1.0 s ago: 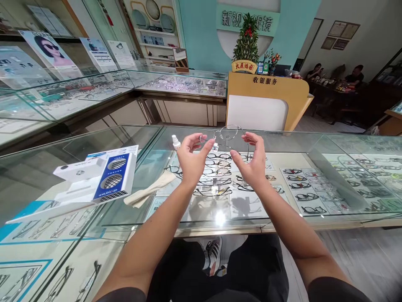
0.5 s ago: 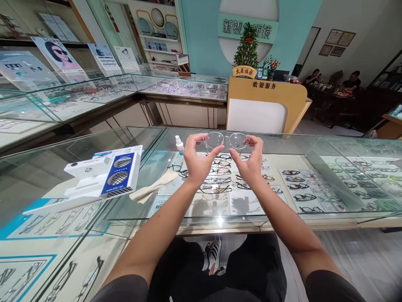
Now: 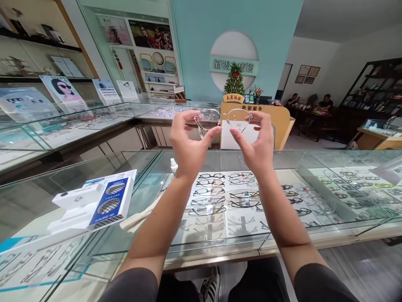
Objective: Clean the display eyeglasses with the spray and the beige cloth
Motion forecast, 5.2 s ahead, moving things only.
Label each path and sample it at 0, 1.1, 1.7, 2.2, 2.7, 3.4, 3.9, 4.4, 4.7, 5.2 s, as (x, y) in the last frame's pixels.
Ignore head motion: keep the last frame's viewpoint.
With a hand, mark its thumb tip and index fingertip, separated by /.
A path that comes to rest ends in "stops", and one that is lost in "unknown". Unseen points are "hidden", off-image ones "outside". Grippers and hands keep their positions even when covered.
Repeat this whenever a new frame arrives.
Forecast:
left hand: (223, 128)/(200, 113) (220, 134)/(205, 120) (215, 130)/(199, 116) (215, 131)/(202, 118) (217, 133)/(201, 118) (215, 134)/(200, 116) (214, 133)/(199, 117) (214, 135)/(201, 119) (214, 133)/(197, 117) (214, 131)/(203, 120)
right hand: (232, 130)/(247, 115) (230, 133)/(239, 125) (228, 131)/(239, 123) (229, 130)/(242, 117) (231, 130)/(241, 114) (229, 131)/(241, 117) (227, 132)/(240, 118) (225, 133)/(235, 120) (223, 132)/(232, 125) (226, 130)/(238, 121)

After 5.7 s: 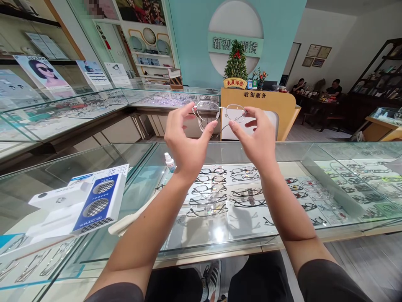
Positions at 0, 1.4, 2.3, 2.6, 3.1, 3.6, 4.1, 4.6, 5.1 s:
thin metal-rimmed eyeglasses: (222, 111) (217, 110) (216, 110) (215, 110) (224, 125) (227, 121) (224, 121) (236, 140) (249, 173)
left hand: (216, 123)/(194, 104) (212, 122)/(189, 100) (210, 123)/(190, 97) (208, 121)/(189, 97) (226, 138)/(213, 104) (222, 132)/(203, 100) (229, 126)/(227, 128) (239, 141)/(235, 145) (244, 178)/(245, 181)
right hand: (229, 122)/(241, 110) (247, 110)/(239, 110) (244, 111)/(238, 112) (244, 111)/(237, 111) (231, 126)/(232, 133) (230, 123)/(231, 129) (227, 126)/(224, 131) (257, 138)/(261, 147) (276, 147)/(284, 156)

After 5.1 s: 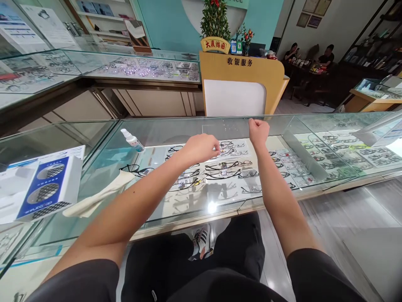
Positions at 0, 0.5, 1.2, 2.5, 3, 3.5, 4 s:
thin metal-rimmed eyeglasses: (220, 148) (223, 149) (223, 147) (174, 127) (178, 131) stops
left hand: (215, 153)/(216, 156) (218, 158)/(220, 159) (218, 152)/(220, 152) (172, 129)/(176, 132) (176, 131)/(177, 137) (176, 135)/(173, 138) (178, 134)/(178, 138)
right hand: (251, 120)/(257, 129) (248, 120)/(256, 129) (246, 121)/(254, 130) (183, 134)/(186, 137) (184, 139)/(188, 142) (209, 123)/(208, 125) (195, 137)/(189, 133)

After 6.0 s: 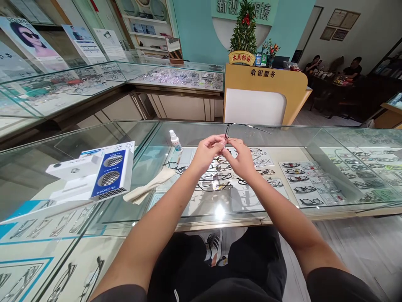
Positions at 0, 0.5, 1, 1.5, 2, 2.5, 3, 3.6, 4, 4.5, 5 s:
thin metal-rimmed eyeglasses: (227, 137) (236, 132) (240, 131) (234, 134) (225, 140) (223, 142) (233, 136) (236, 133) (234, 134) (234, 136) (237, 135)
small spray bottle: (176, 142) (172, 137) (182, 130) (202, 142) (206, 144) (211, 145) (215, 150) (194, 132) (180, 134) (169, 140) (168, 143)
left hand: (227, 142)/(225, 144) (181, 134)/(166, 126) (190, 128)/(187, 123) (180, 119)/(205, 146) (199, 125)/(210, 150) (212, 131)/(212, 152) (221, 139)/(212, 156) (203, 133)/(197, 133) (185, 139)/(184, 135) (176, 147)/(173, 145) (165, 142)/(157, 130)
right hand: (223, 149)/(221, 143) (233, 142)/(228, 143) (236, 137)/(231, 140) (231, 141)/(224, 145) (226, 144)/(220, 151) (225, 145)/(221, 154) (234, 137)/(229, 143) stops

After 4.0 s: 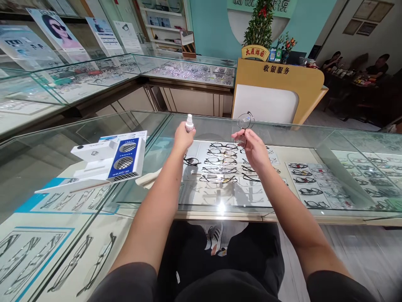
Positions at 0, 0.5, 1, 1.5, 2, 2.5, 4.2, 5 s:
thin metal-rimmed eyeglasses: (243, 128) (243, 130) (246, 130) (240, 132) (239, 133) (240, 132) (231, 136) (227, 136)
small spray bottle: (189, 126) (179, 131) stops
beige cleaning cloth: (147, 179) (147, 179) (147, 179) (165, 173) (160, 187) (153, 205) hidden (230, 135)
left hand: (194, 131)/(193, 127) (185, 138)/(182, 136) (176, 132)/(169, 120) (157, 186)/(156, 175) unknown
right hand: (244, 130)/(239, 136) (242, 132)/(238, 137) (245, 130)/(240, 136) (239, 134)/(235, 140) (239, 135)/(235, 141) (239, 134)/(235, 142) (232, 139)/(228, 149) (229, 142)/(226, 152)

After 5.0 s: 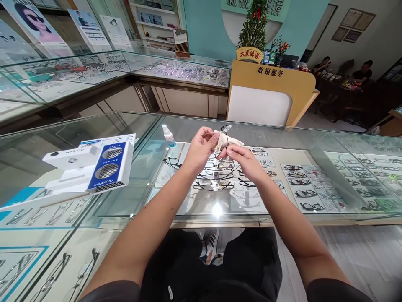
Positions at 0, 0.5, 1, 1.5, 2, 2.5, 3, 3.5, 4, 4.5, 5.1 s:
thin metal-rimmed eyeglasses: (223, 143) (224, 143) (224, 143) (223, 142) (221, 142) (222, 142) (221, 145) (226, 141) (226, 142) (230, 152) (222, 155)
beige cleaning cloth: (226, 142) (225, 141) (224, 141) (225, 141) (225, 140) (225, 141) (226, 144) (229, 142) (224, 139) (219, 154) (218, 177)
left hand: (221, 135)/(212, 136) (225, 138)/(227, 145) (226, 142)/(222, 153) (230, 144)/(223, 145) (224, 141)/(228, 135) (229, 148)/(224, 149) (224, 134)/(222, 146) (232, 146)/(227, 146) (216, 128)/(223, 139) (220, 140)/(222, 153) (233, 173)/(219, 166)
right hand: (225, 149)/(221, 158) (225, 151)/(223, 161) (226, 151)/(223, 160) (225, 151)/(221, 160) (227, 149)/(223, 157) (227, 150)/(224, 159) (222, 155)/(219, 160) (228, 150)/(226, 158) (233, 145)/(230, 153) (239, 157)/(238, 165) (238, 160)/(239, 166)

